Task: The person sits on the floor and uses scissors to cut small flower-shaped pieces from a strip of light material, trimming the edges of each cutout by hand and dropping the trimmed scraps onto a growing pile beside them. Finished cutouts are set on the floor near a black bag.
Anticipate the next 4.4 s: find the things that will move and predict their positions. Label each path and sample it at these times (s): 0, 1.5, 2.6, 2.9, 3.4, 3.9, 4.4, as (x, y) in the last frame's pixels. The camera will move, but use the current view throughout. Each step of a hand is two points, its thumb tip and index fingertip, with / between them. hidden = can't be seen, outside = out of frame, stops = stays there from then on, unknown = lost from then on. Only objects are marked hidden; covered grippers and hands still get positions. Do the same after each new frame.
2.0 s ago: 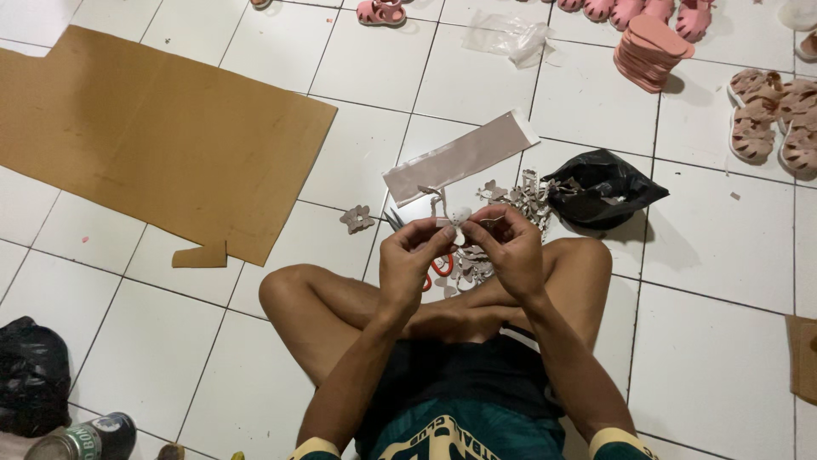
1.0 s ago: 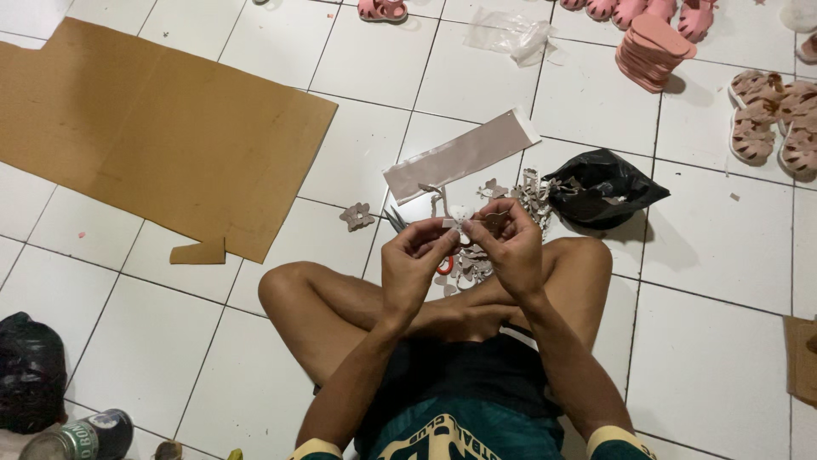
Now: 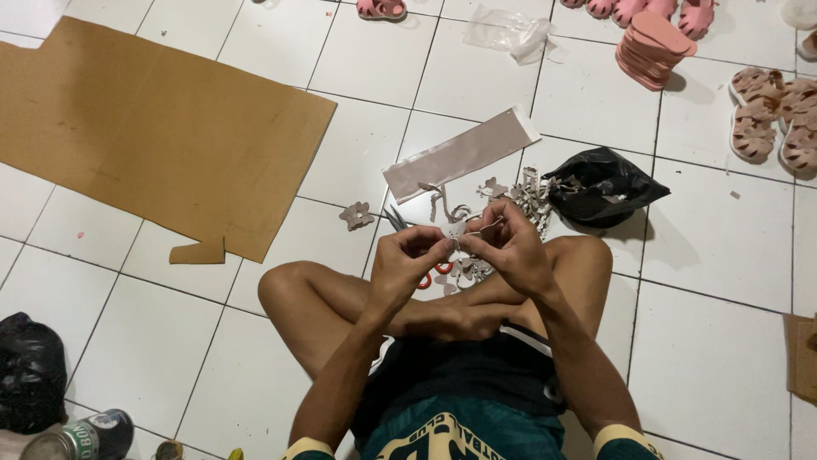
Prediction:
taupe flower cutout: (456, 238) (441, 234) (449, 236) (451, 224) (437, 252) (334, 228) (349, 210)
left hand: (449, 243)/(446, 244) (435, 240)/(436, 237) (435, 234)/(410, 204) (434, 234)/(413, 200) (415, 251)/(418, 244) (330, 215)/(317, 212) (381, 184)/(380, 190)
right hand: (467, 241)/(483, 227) (458, 233)/(471, 214) (450, 240)/(459, 228) (466, 224)/(472, 213) (451, 245)/(447, 242) (438, 262)/(437, 258) (417, 262)/(411, 231)

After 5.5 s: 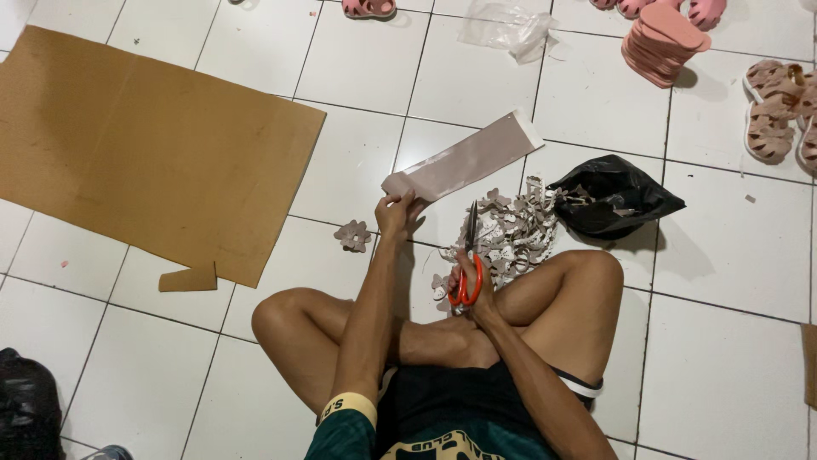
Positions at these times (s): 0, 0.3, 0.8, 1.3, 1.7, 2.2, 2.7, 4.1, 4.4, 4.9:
red-handled scissors: (468, 257) (465, 254) (441, 264) (431, 261) (422, 237) (421, 232) (422, 233) (420, 230) (419, 227) (417, 224)
left hand: (414, 183)/(404, 188) (413, 210)/(405, 181) (403, 201)/(396, 183) (396, 192)/(391, 177) (400, 195)/(390, 176) (399, 192)/(390, 173) (398, 193)/(390, 174) (402, 200)/(383, 172) stops
right hand: (458, 245)/(456, 259) (452, 246)/(454, 260) (426, 264)/(431, 273) (422, 256)/(424, 271) (411, 232)/(417, 251) (412, 227)/(418, 246) (413, 226)/(418, 246) (411, 225)/(417, 245) (409, 221)/(422, 246) (407, 216)/(417, 241)

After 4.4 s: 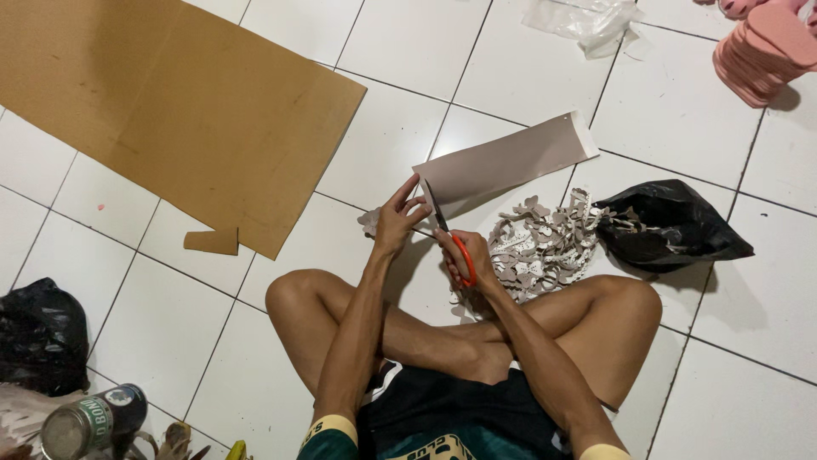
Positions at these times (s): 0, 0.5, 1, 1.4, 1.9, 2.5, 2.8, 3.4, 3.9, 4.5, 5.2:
red-handled scissors: (448, 234) (446, 230) (445, 226) (444, 221) (443, 218) (440, 274) (456, 275) stops
taupe flower cutout: hidden hidden hidden hidden hidden hidden hidden hidden (499, 295) (506, 324) (503, 306)
thin taupe sliver of material: hidden hidden hidden hidden (420, 192) (413, 256) (463, 296) (590, 306) (603, 315) (558, 328) (545, 316)
left hand: (433, 208)/(419, 173) (435, 211)/(418, 173) (434, 213)/(417, 172) (432, 213)/(417, 171) (435, 223)/(418, 177) (419, 286)/(385, 230) (463, 321)/(452, 267) (527, 292)/(512, 287) (500, 294)/(499, 292) (519, 326)/(508, 324) (492, 314)/(495, 302)
right hand: (438, 231)/(447, 257) (436, 225)/(443, 252) (432, 221)/(439, 247) (431, 216)/(438, 243) (433, 210)/(437, 239) (432, 290)/(445, 269) (466, 318)/(459, 300) (576, 298)/(576, 287) (585, 310)/(579, 305) (564, 325)/(548, 310) (538, 314)/(540, 304)

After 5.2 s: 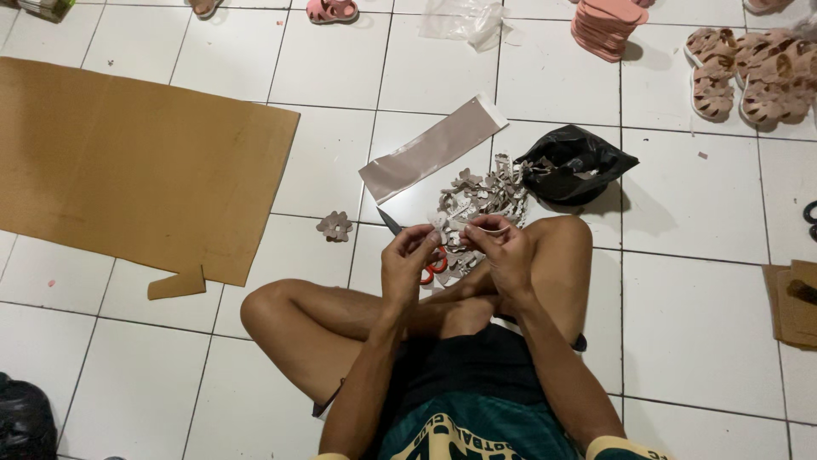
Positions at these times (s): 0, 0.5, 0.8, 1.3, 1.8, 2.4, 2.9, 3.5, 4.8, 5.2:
right hand: (473, 228)/(473, 222) (462, 232)/(459, 226) (459, 235)/(461, 228) (461, 237)/(462, 230) (464, 234)/(463, 228) (465, 234)/(462, 224) (457, 237)/(458, 230) (456, 236)/(464, 228) stops

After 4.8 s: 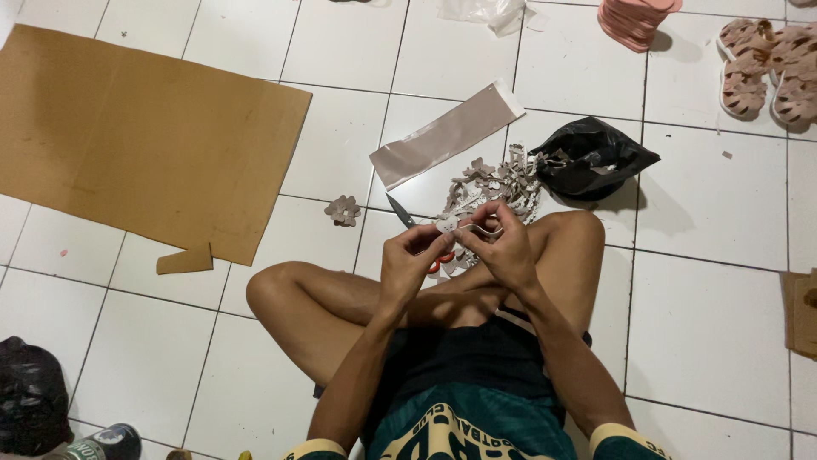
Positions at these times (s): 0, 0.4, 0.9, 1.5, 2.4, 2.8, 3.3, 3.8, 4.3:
taupe flower cutout: (448, 226) (445, 227) (437, 220) (438, 220) (440, 230) (429, 243) (429, 248) (427, 244) (430, 240)
thin taupe sliver of material: (484, 230) (480, 221) (465, 224) (453, 223) (459, 230) hidden hidden hidden hidden
left hand: (446, 239)/(447, 230) (440, 239)/(444, 232) (437, 228)/(429, 216) (440, 227)/(418, 202) (429, 229)/(433, 227) (420, 241)/(422, 233) (421, 241)/(422, 232) (415, 244)/(419, 242) (419, 243)/(422, 239)
right hand: (461, 231)/(473, 219) (465, 228)/(474, 213) (448, 228)/(464, 218) (447, 232)/(458, 221) (453, 231)/(452, 223) (441, 247)/(439, 227) (441, 249)/(438, 231) (442, 242)/(441, 232) (438, 253)/(441, 219)

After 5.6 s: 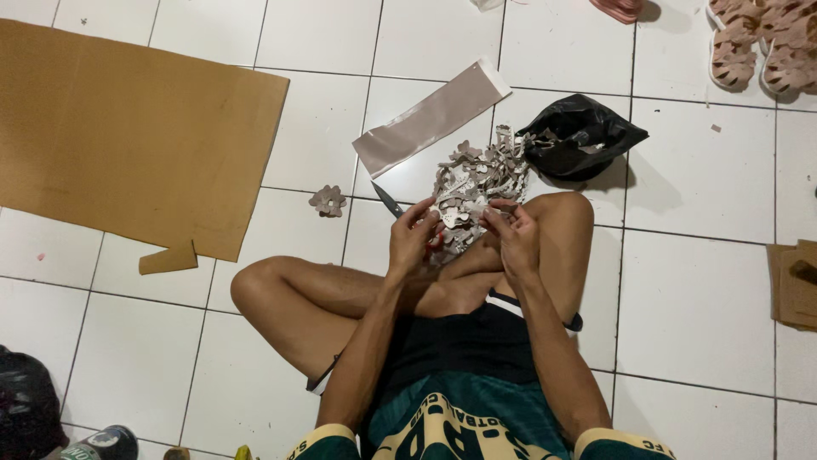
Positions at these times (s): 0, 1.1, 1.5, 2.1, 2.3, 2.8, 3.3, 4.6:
left hand: (435, 213)/(435, 202) (407, 231)/(408, 235) (422, 247)/(425, 239) stops
right hand: (489, 210)/(490, 204) (462, 204)/(458, 227) (440, 206)/(436, 251) (444, 210)/(440, 251) (443, 211)/(439, 251) stops

